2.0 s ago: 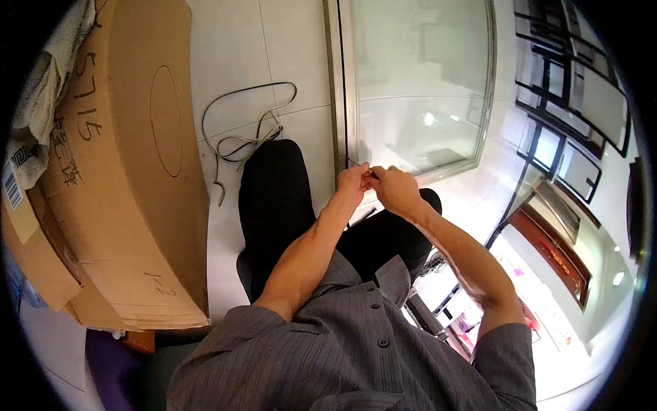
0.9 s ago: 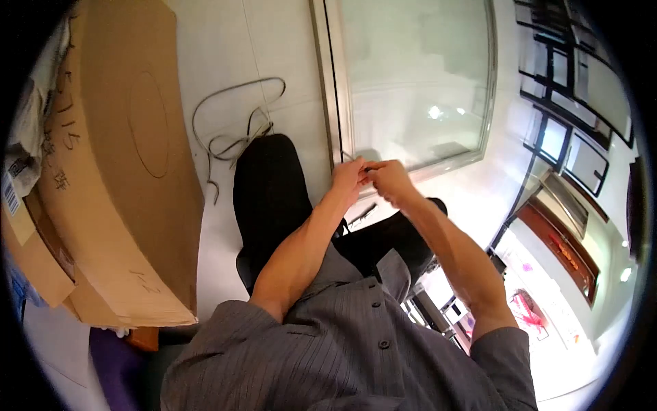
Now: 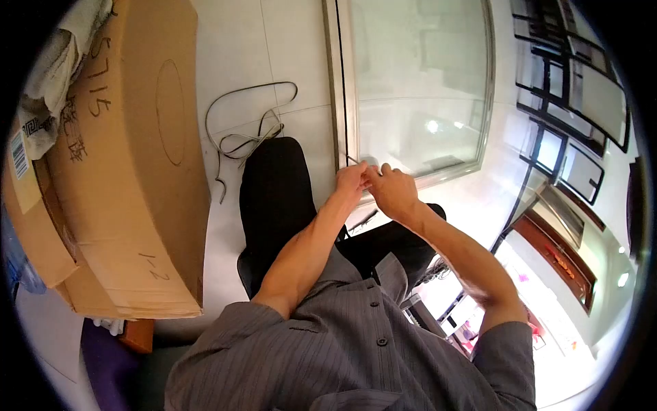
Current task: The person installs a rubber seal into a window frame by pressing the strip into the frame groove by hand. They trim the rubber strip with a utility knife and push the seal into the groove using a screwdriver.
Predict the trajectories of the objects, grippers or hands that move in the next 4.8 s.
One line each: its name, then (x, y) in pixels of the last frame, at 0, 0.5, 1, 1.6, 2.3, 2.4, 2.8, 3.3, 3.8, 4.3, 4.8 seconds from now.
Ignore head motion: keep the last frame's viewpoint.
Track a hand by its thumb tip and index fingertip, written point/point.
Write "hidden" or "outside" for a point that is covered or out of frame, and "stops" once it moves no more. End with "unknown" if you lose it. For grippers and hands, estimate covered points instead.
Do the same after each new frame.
right hand: (374, 183)/(374, 171) (378, 170)/(377, 171) (374, 185)/(371, 181) (378, 190)/(378, 178) (378, 182)/(379, 171) (379, 192)/(376, 180) (379, 174)/(376, 170) (383, 190)/(380, 178) (376, 168)/(375, 170) (379, 189)/(378, 178) (379, 186)/(375, 175)

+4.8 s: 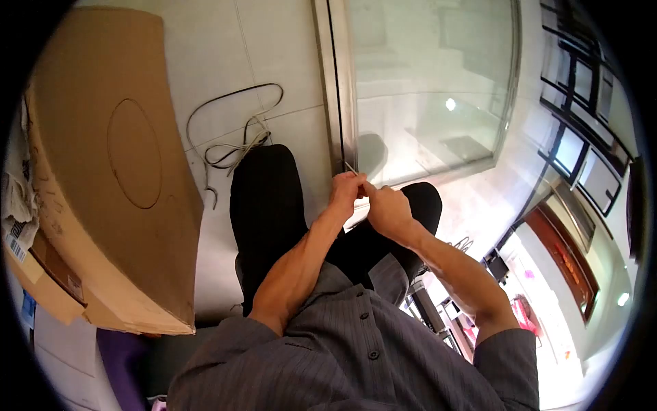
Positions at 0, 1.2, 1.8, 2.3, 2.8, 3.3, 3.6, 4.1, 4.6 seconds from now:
black-handled screwdriver: (357, 175) (436, 279) (425, 306) (414, 349) outside (477, 403) outside (561, 358) hidden
left hand: (365, 174)/(365, 180) (345, 165)/(331, 164) (343, 166)/(327, 161) (284, 347)/(270, 320) outside/(224, 406) unknown
right hand: (373, 204)/(370, 189) (420, 297)/(431, 287) (407, 317)/(417, 310) (402, 362)/(398, 356) outside (465, 409)/(465, 393) outside/(524, 400) (544, 396)/(532, 342) unknown

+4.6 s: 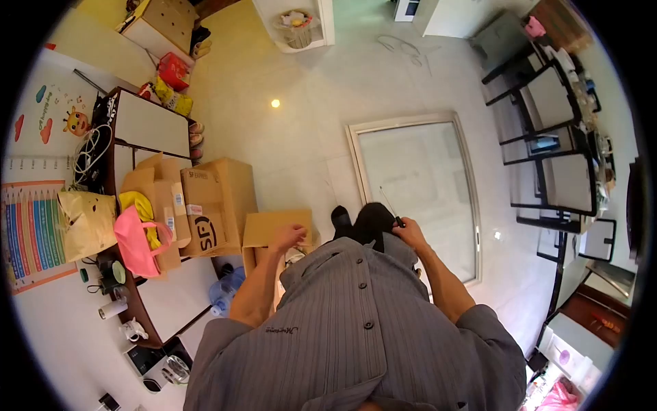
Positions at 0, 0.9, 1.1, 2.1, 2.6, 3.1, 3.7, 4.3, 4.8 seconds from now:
black-handled screwdriver: (393, 211) (345, 93) (340, 89) (305, 145) (329, 209) (323, 214) (353, 195) (356, 187) (356, 187)
left hand: (307, 230)/(307, 233) (276, 121)/(270, 131) (277, 80)/(271, 86) (271, 79)/(269, 79) (325, 178)/(328, 176) (330, 183)/(330, 184) (327, 160)/(327, 160) (333, 152)/(332, 150) (338, 150)/(338, 150)
right hand: (394, 229)/(397, 226) (354, 98)/(354, 105) (348, 95)/(347, 102) (297, 145)/(296, 153) (323, 199)/(322, 199) (317, 203)/(317, 203) (344, 194)/(343, 196) (346, 188)/(346, 191) (346, 188)/(347, 191)

